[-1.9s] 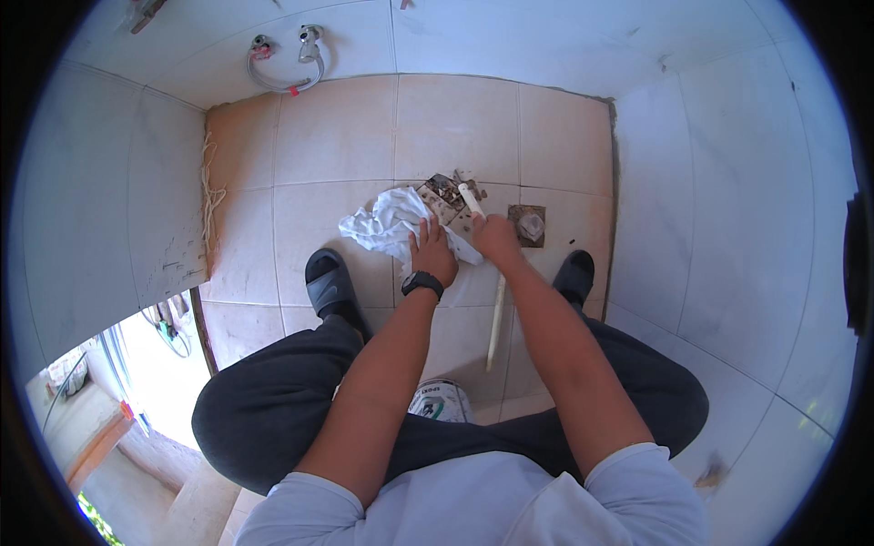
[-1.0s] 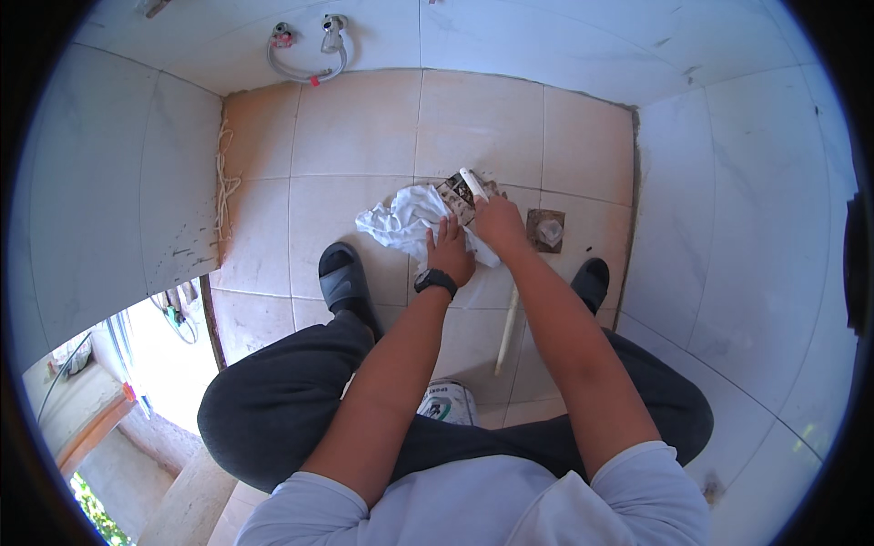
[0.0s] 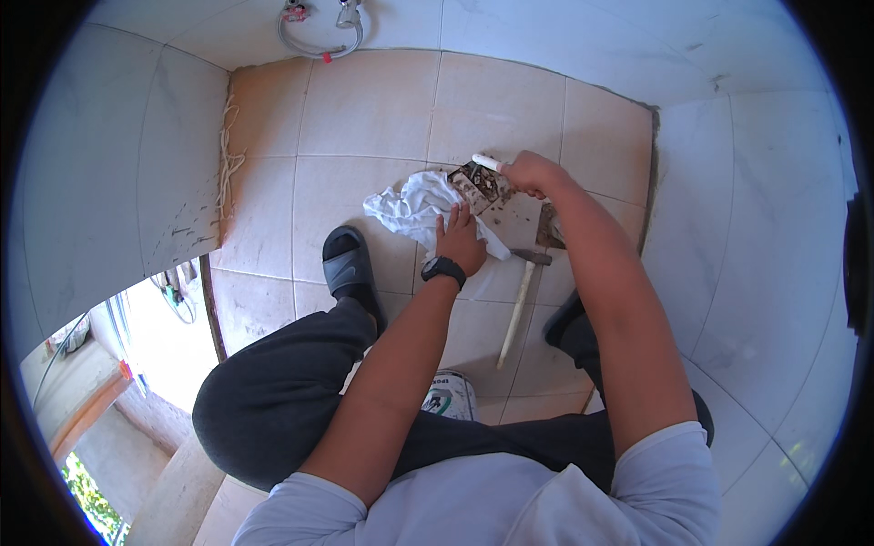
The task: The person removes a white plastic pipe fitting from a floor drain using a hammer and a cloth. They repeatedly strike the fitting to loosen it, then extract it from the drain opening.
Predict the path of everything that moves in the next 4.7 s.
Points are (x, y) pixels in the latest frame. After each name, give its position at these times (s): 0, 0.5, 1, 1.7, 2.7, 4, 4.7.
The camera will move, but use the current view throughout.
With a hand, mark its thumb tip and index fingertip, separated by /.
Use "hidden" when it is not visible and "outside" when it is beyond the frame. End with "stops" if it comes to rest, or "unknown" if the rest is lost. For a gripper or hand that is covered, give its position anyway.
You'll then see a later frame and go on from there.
short white plastic pipe: (493, 165) (496, 177) (495, 179) (506, 208) (519, 218) (518, 213) (453, 203)
broken ribbed tile piece: hidden hidden hidden (473, 200) (475, 197) (480, 105) (480, 105)
left hand: (482, 244)/(469, 216) (456, 200)/(446, 176) (444, 185)/(445, 181) (466, 184)/(461, 180) (465, 189)/(472, 188) (443, 138)/(433, 134) (456, 228)/(459, 230)
right hand: (496, 170)/(516, 189) (500, 181)/(519, 205) (502, 185)/(517, 209) (511, 217)/(511, 241) (523, 228)/(513, 251) (520, 227)/(513, 248) (520, 264)/(529, 269)

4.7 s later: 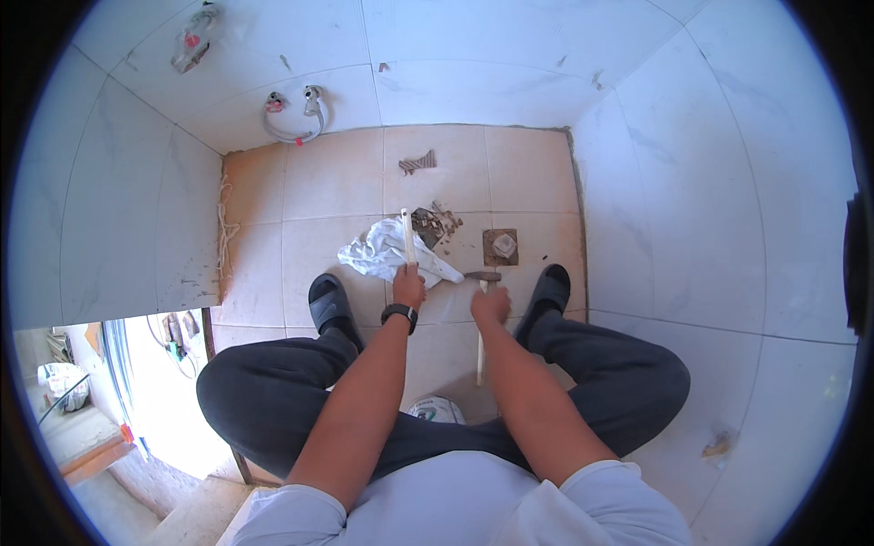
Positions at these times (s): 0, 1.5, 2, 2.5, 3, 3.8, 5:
white cloth: (386, 253) (386, 253) (386, 253) (386, 253) (386, 253) (386, 253) (438, 229)
short white plastic pipe: (410, 246) (444, 252) (442, 245) (442, 247) (446, 245) (468, 274) (473, 360)
hammer with pale handle: (482, 322) (483, 257) (472, 260) (477, 259) (497, 286) (492, 319) (492, 319)
left hand: (415, 265)/(420, 269) (446, 271)/(440, 280) (446, 264)/(439, 273) (444, 267)/(439, 276) (447, 266)/(440, 278) (450, 295)/(454, 308) (417, 209)/(406, 209)
right hand: (477, 287)/(488, 292) (480, 266)/(480, 290) (469, 267)/(477, 281) (469, 271)/(477, 285) (492, 296)/(502, 309) (454, 282)/(457, 286) (469, 244)/(479, 243)

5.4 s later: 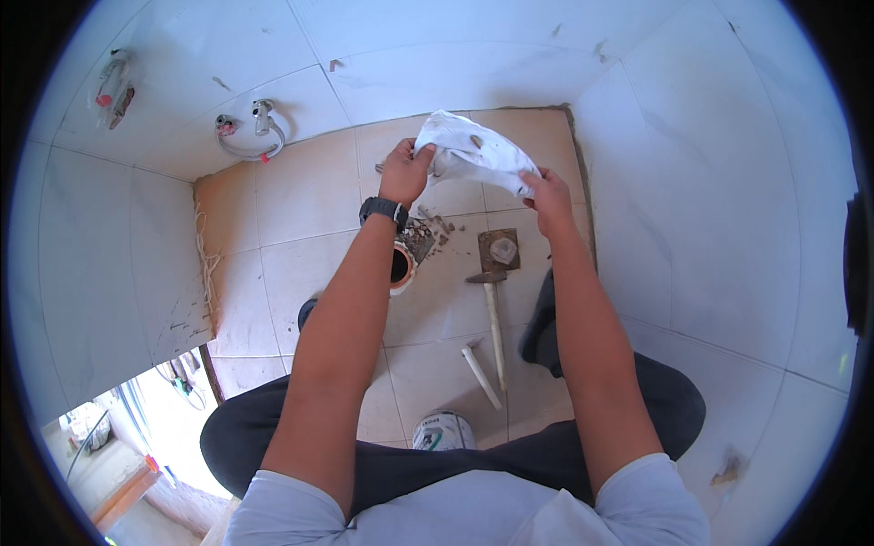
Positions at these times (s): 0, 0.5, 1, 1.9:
white cloth: (474, 150) (505, 161) (509, 158) (390, 331)
left hand: (432, 147)/(429, 147) (489, 127)/(463, 108) (505, 134)/(483, 94) (380, 287)/(377, 267)
right hand: (526, 171)/(528, 171) (556, 153)/(554, 151) (544, 175)/(538, 176) (415, 264)/(379, 269)

